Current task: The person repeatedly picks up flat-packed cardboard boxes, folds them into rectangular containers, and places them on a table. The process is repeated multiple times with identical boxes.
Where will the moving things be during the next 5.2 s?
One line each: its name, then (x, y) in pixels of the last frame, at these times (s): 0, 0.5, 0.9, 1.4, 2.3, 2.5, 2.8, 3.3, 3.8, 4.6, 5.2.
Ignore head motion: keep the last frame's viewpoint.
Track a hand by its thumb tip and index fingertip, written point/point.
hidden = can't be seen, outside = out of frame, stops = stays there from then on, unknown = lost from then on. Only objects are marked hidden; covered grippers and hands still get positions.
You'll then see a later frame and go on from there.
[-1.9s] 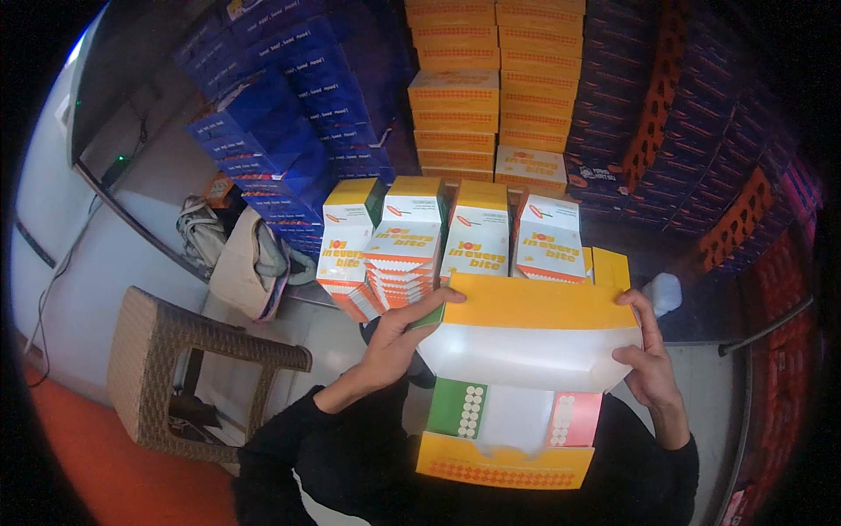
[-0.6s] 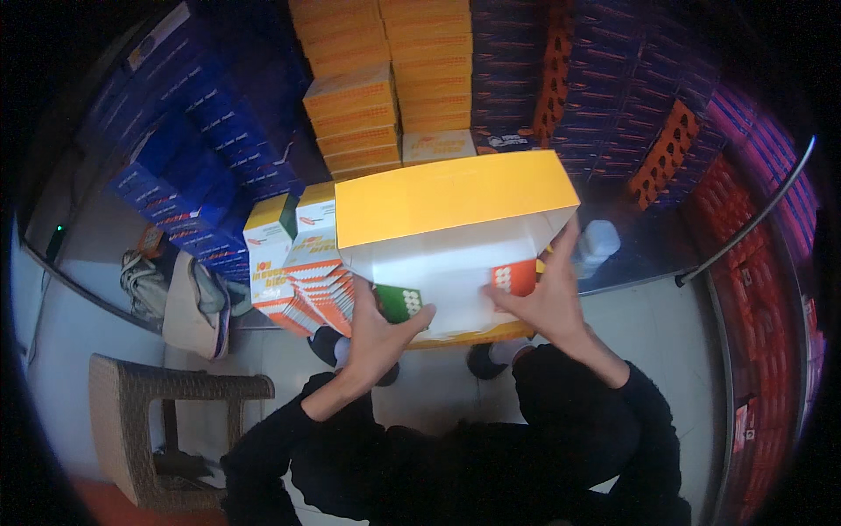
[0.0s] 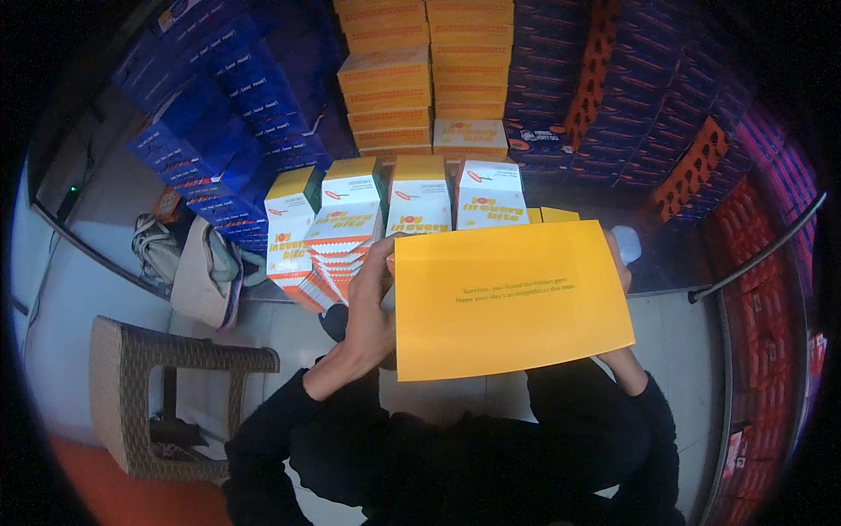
yellow cardboard food box: (510, 300) (502, 338) (495, 343) (500, 342) (480, 324) (464, 282) (442, 260) (432, 262) (461, 240) (450, 271) (451, 347)
left hand: (436, 292)/(408, 238) (403, 313)/(422, 275) (429, 332)/(437, 283) (441, 338)/(446, 285) (438, 311)/(439, 280) (371, 255)/(412, 226) (471, 302)/(425, 212) (445, 275)/(422, 204) (452, 245)/(384, 185) (373, 226)/(411, 235) (445, 294)/(460, 318)
right hand: (553, 268)/(572, 234) (566, 291)/(563, 261) (559, 287)/(555, 279) (560, 286)/(559, 285) (516, 382)/(484, 312) (489, 352)/(487, 254) (457, 320)/(486, 217) (429, 340)/(468, 217) (442, 330)/(475, 233) (436, 372)/(453, 271) (552, 368)/(490, 330)

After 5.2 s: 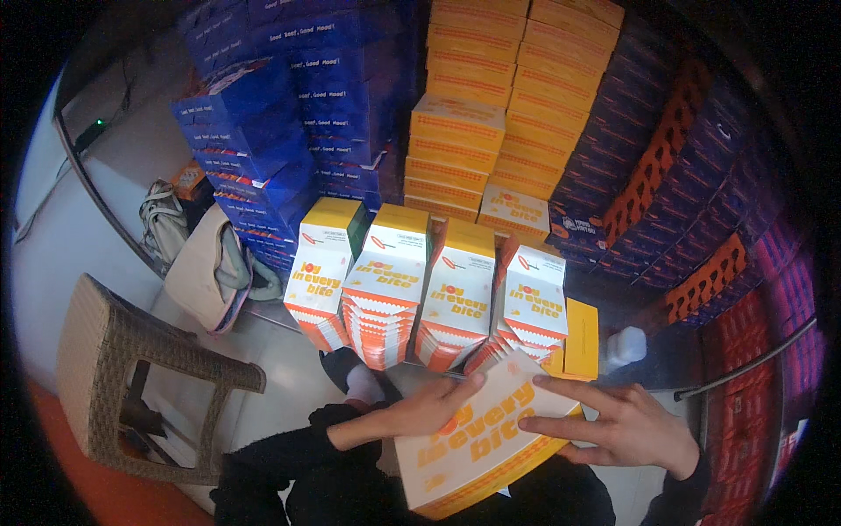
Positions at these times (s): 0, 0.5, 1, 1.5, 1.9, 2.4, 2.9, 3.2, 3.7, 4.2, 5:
yellow cardboard food box: (484, 434) (475, 88) (458, 103) (460, 113) stops
yellow cardboard food box: (578, 338) (578, 338) (578, 338) (578, 338) (578, 338) (576, 347) (639, 437) (593, 481) (521, 392) (517, 344) (547, 441)
left hand: (481, 378)/(481, 399) (477, 435)/(486, 458) (464, 448)/(473, 463) (432, 491)/(443, 474) (436, 485)/(423, 474) (482, 473)/(472, 463) (548, 428)/(561, 351) (510, 486)/(543, 367) (530, 382)/(514, 305) (527, 368)/(511, 309) (486, 399)/(498, 415)
right hand: (571, 463)/(531, 428) (531, 120)/(531, 77) (498, 126)/(492, 91) (565, 167)/(562, 123) (565, 395)/(566, 362) (563, 391)/(557, 370) (646, 420)/(633, 417) (574, 407)/(561, 382) (594, 378)/(581, 348) unknown

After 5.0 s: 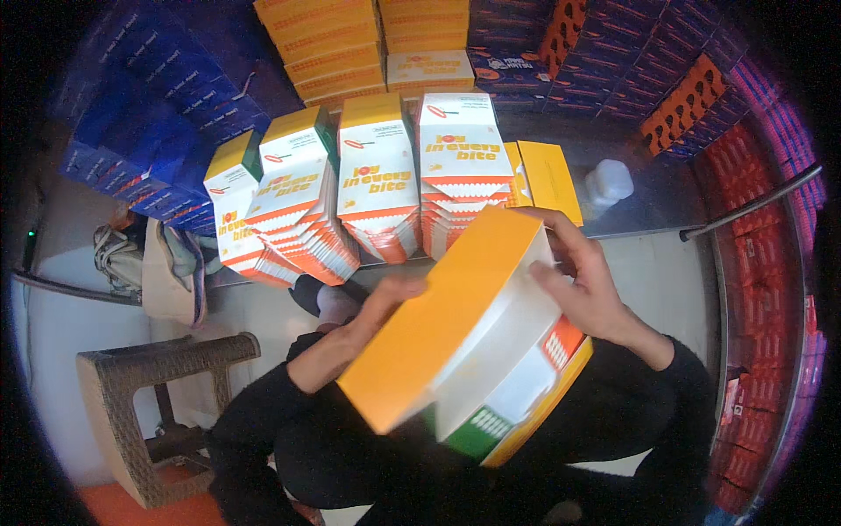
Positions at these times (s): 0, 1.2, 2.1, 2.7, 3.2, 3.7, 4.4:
yellow cardboard food box: (470, 339) (441, 290) (437, 245) (454, 234) (453, 247) (471, 255) (475, 283)
left hand: (425, 284)/(459, 297) (352, 281)/(366, 234) (433, 288)/(397, 228) (436, 278)/(418, 236) (384, 275)/(388, 261) (424, 254)/(391, 206) (379, 257)/(360, 204)
right hand: (528, 281)/(518, 213) (583, 269)/(556, 201) (563, 254)/(567, 182) (529, 256)/(563, 153) (557, 220)/(571, 152) (526, 224)/(547, 181) (544, 227)/(561, 182)

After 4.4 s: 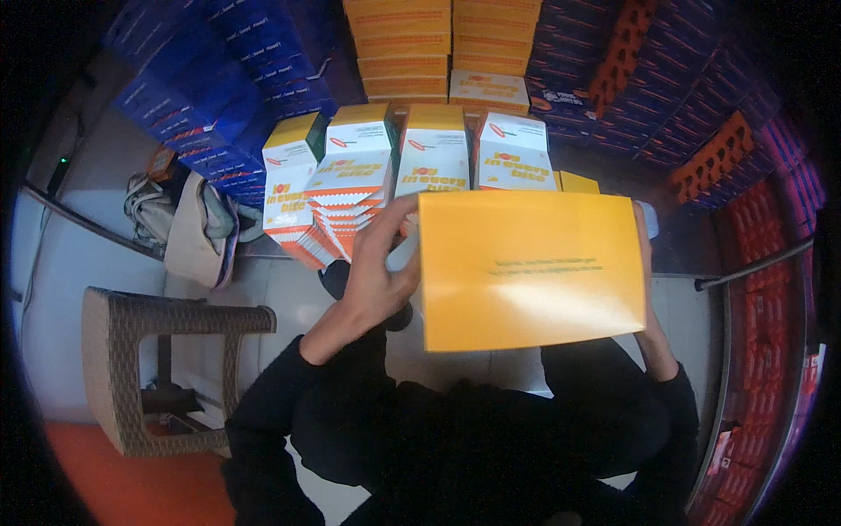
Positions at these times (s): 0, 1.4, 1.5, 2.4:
yellow cardboard food box: (532, 271) (526, 306) stops
left hand: (435, 246)/(427, 195) (460, 302)/(466, 235) (462, 305)/(468, 234) (473, 309)/(484, 241)
right hand: (580, 246)/(599, 209) (587, 240)/(592, 242) stops

